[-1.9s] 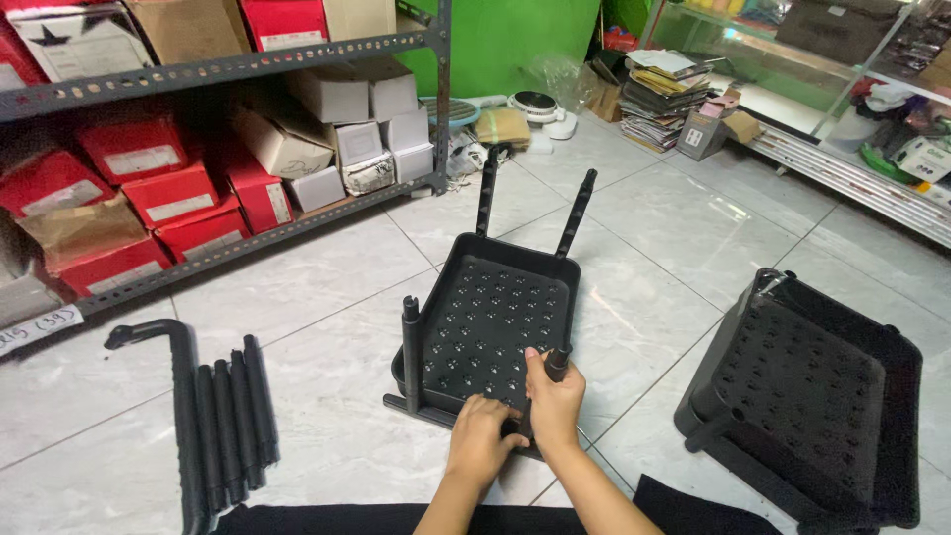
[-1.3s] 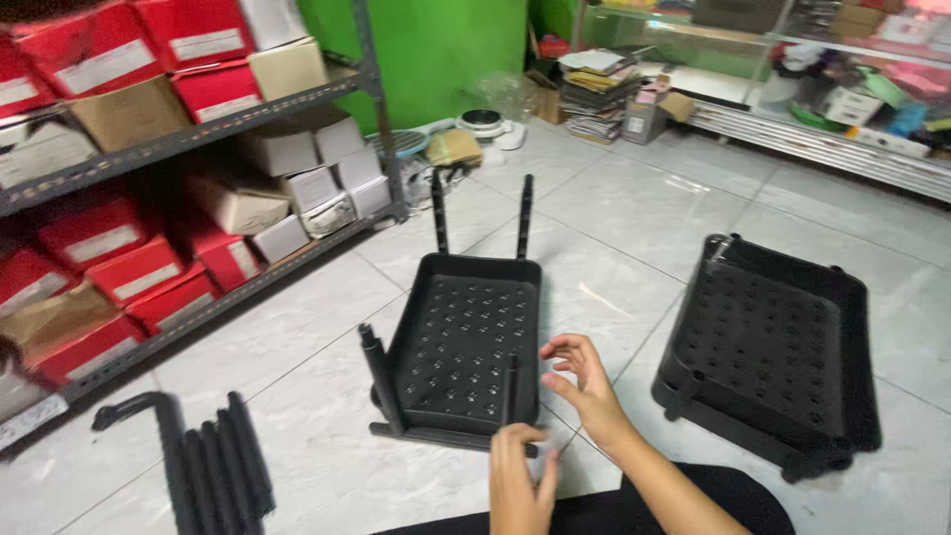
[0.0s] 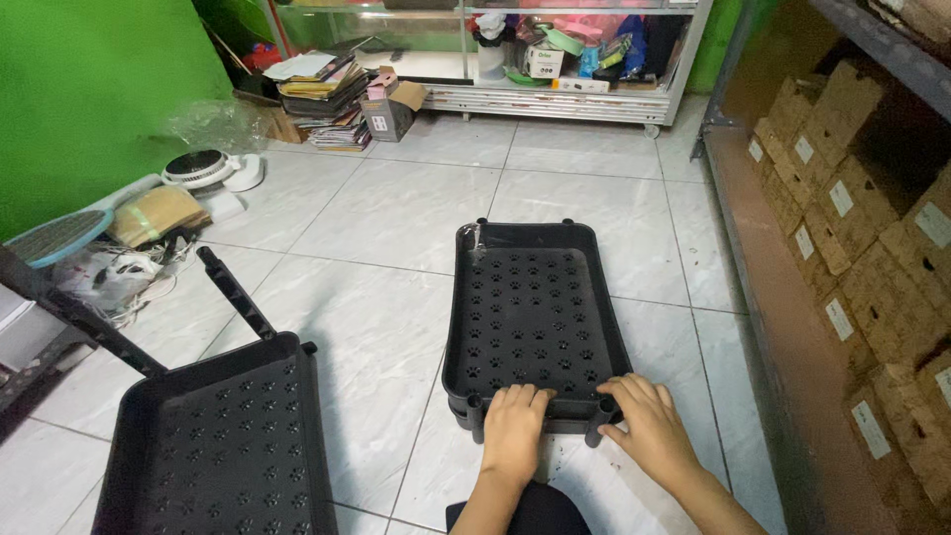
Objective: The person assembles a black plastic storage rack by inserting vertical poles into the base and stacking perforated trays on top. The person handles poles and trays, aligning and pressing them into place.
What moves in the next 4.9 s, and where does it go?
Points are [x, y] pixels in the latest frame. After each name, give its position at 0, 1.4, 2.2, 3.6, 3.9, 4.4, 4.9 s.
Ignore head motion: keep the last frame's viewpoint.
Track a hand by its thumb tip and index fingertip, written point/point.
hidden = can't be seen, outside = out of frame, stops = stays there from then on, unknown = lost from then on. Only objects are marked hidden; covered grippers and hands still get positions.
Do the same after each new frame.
black perforated tray with taped corner: [528, 315] [62, 346] outside outside outside outside outside
left hand: [539, 413]/[552, 391] outside outside outside outside outside outside
right hand: [601, 435]/[600, 384] outside/[233, 476] outside outside outside outside/[255, 489] outside/[244, 484]

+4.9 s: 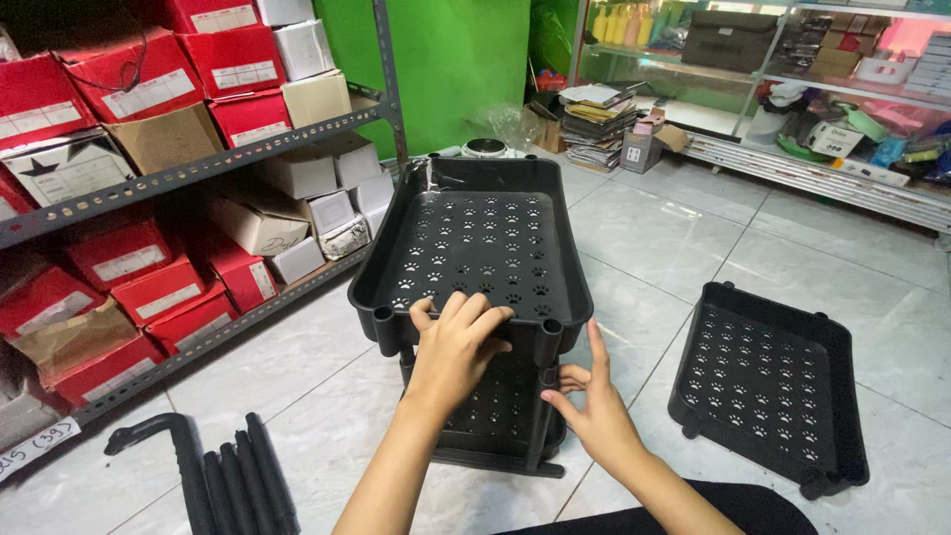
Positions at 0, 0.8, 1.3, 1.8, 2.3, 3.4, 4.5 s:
black perforated tray with taped corner: [477, 250] [483, 254] [482, 251] [482, 251] [490, 253] [489, 256] [510, 260]
black rack base tray with poles: [490, 412] [490, 412] [490, 412] [490, 412] [490, 412] [490, 412] [477, 428]
black plastic pole: [541, 421] [539, 420] [540, 419] [537, 419] [541, 421] [544, 393] [590, 383]
left hand: [507, 343]/[509, 313] [511, 351]/[515, 318] [512, 349]/[515, 318] [510, 348]/[511, 318] [511, 352]/[510, 322] [389, 329]/[387, 314] [441, 357]/[444, 338]
right hand: [544, 395]/[599, 320] [543, 395]/[600, 324] [545, 395]/[590, 324] [541, 393]/[582, 328] [543, 394]/[582, 328] [460, 357]/[449, 314] [490, 374]/[477, 340]

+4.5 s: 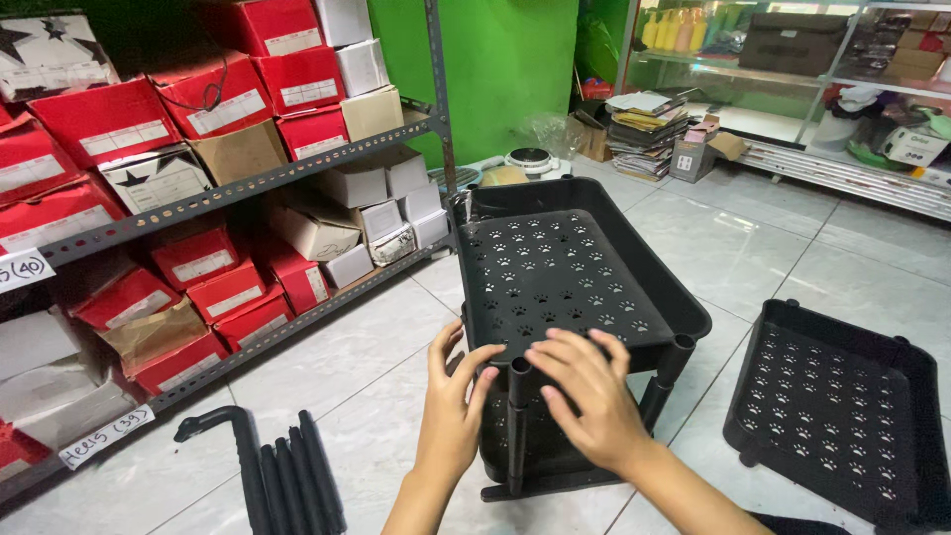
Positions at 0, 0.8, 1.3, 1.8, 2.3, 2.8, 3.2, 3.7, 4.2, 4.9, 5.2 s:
black perforated tray with taped corner: [569, 275] [561, 275] [568, 277] [570, 274] [549, 278] [553, 282] [563, 283] [564, 277] [564, 272] [579, 273] [571, 276]
black rack base tray with poles: [542, 446] [543, 446] [552, 429] [524, 417] [542, 417] [541, 417] [515, 404] [568, 407] [524, 409] [547, 413] [567, 412]
black plastic pole: [654, 404] [645, 407] [675, 382] [676, 390] [679, 325] hidden hidden hidden hidden hidden hidden
left hand: [498, 371]/[501, 351] [497, 384]/[497, 359] [564, 397]/[557, 363] [508, 339]/[502, 315] [558, 355]/[547, 332] [543, 346]/[530, 310] [483, 323]/[479, 307] [545, 339]/[544, 328] [469, 359]/[464, 330] [509, 384]/[518, 358] [564, 388]/[569, 359]
right hand: [547, 390]/[535, 355] [517, 395]/[520, 364] [578, 393]/[579, 366] [526, 387]/[519, 338] [602, 386]/[585, 354] [585, 374]/[577, 340] [546, 353]/[528, 316] [596, 343]/[593, 328] [511, 365]/[509, 324] [541, 372]/[548, 358] [578, 380]/[589, 363]

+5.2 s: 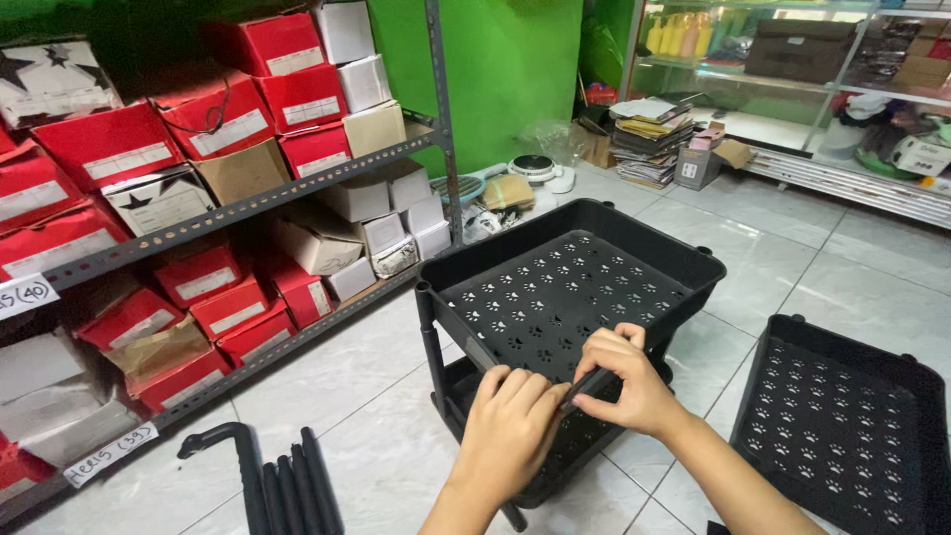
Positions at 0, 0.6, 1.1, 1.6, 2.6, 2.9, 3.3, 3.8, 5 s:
black perforated tray with taped corner: [568, 300] [559, 302] [557, 299] [544, 290] [540, 289] [542, 291] stops
black rack base tray with poles: [562, 438] [522, 451] [516, 452] [519, 448] [522, 449] [522, 449] [522, 449] [522, 449] [481, 441]
left hand: [559, 414]/[565, 386] [500, 409]/[487, 343] [545, 416]/[514, 358] [577, 407]/[550, 361] [570, 401]/[542, 355] [575, 404]/[548, 357] [578, 412]/[550, 364] [577, 414]/[551, 365] [488, 359]/[485, 344]
right hand: [575, 404]/[585, 386] [519, 417]/[525, 389] [576, 410]/[565, 395] [598, 425]/[630, 397] [579, 423]/[584, 424] [581, 423]/[590, 422] [608, 408]/[615, 406] [599, 399]/[584, 377] [495, 398]/[497, 341]

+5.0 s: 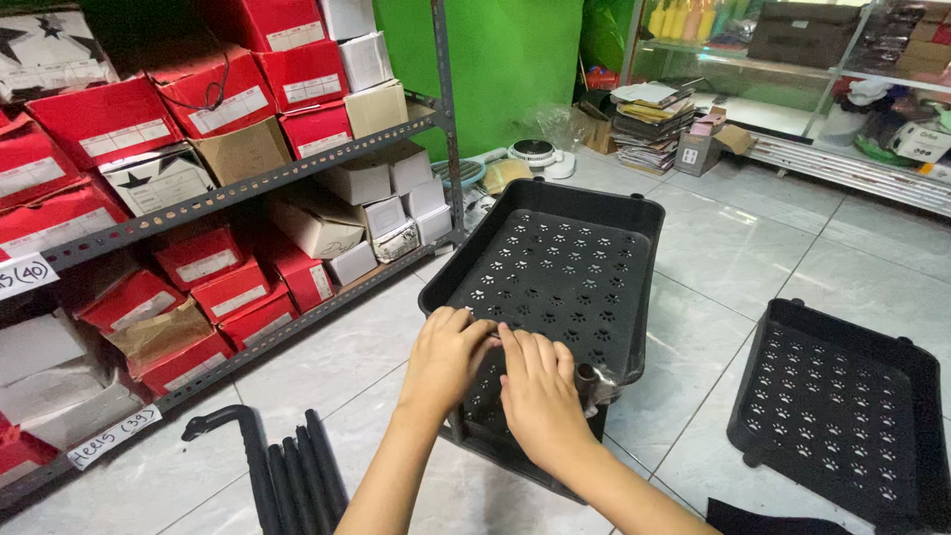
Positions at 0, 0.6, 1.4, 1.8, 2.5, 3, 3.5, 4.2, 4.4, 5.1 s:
black perforated tray with taped corner: [553, 279] [549, 283] [553, 282] [561, 285] [556, 282] [557, 280] [559, 276] [557, 287] [552, 286] [519, 282]
black rack base tray with poles: [490, 424] [545, 436] [520, 441] [564, 439] [556, 432] [543, 422] [565, 413] [658, 411] [649, 397] [579, 428]
left hand: [495, 343]/[492, 327] [537, 363]/[528, 355] [472, 372]/[457, 354] [532, 392]/[519, 381] [523, 376]/[518, 382] [526, 386]/[519, 390] [537, 368]/[530, 369] [628, 363]/[624, 349] [607, 369]/[606, 359] [568, 353]/[552, 361]
right hand: [502, 381]/[504, 324] [574, 382]/[545, 349] [507, 373]/[497, 360] [560, 376]/[557, 375] [521, 349]/[537, 371] [520, 355]/[541, 379] [529, 342]/[546, 363] [640, 346]/[653, 353] [622, 353]/[639, 361] [571, 347]/[586, 370]

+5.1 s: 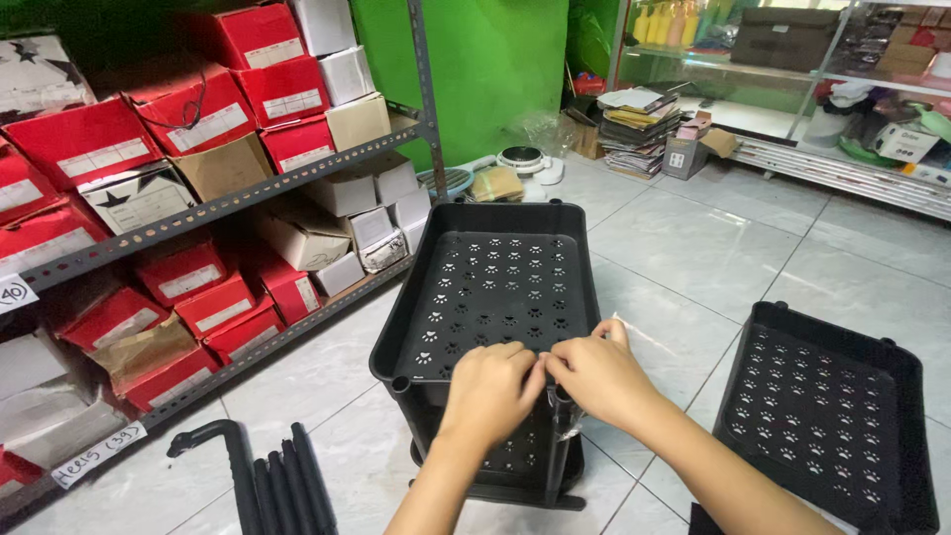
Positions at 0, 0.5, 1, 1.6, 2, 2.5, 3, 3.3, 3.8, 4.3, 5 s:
black perforated tray with taped corner: [495, 294] [497, 297] [500, 298] [508, 301] [504, 300] [515, 298] [507, 300] [514, 300] [531, 308] [518, 313] [531, 301]
black rack base tray with poles: [513, 453] [501, 426] [501, 426] [501, 426] [502, 423] [538, 455] [496, 430] [499, 423] [551, 445] [584, 424] [629, 406]
left hand: [542, 366]/[527, 373] [550, 366]/[534, 376] [556, 369]/[540, 380] [606, 410]/[582, 385] [573, 422]/[551, 402] [523, 435]/[514, 406] [563, 401]/[563, 353] [551, 408]/[551, 378] [466, 404]/[464, 391] [565, 367]/[571, 348] [569, 366]/[569, 356]
right hand: [547, 359]/[563, 380] [551, 361]/[558, 374] [562, 363]/[566, 382] [632, 366]/[601, 352] [610, 386]/[593, 365] [577, 407]/[567, 381] [587, 357]/[589, 329] [577, 373]/[586, 347] [503, 397]/[528, 375] [595, 373]/[604, 339] [591, 372]/[607, 356]

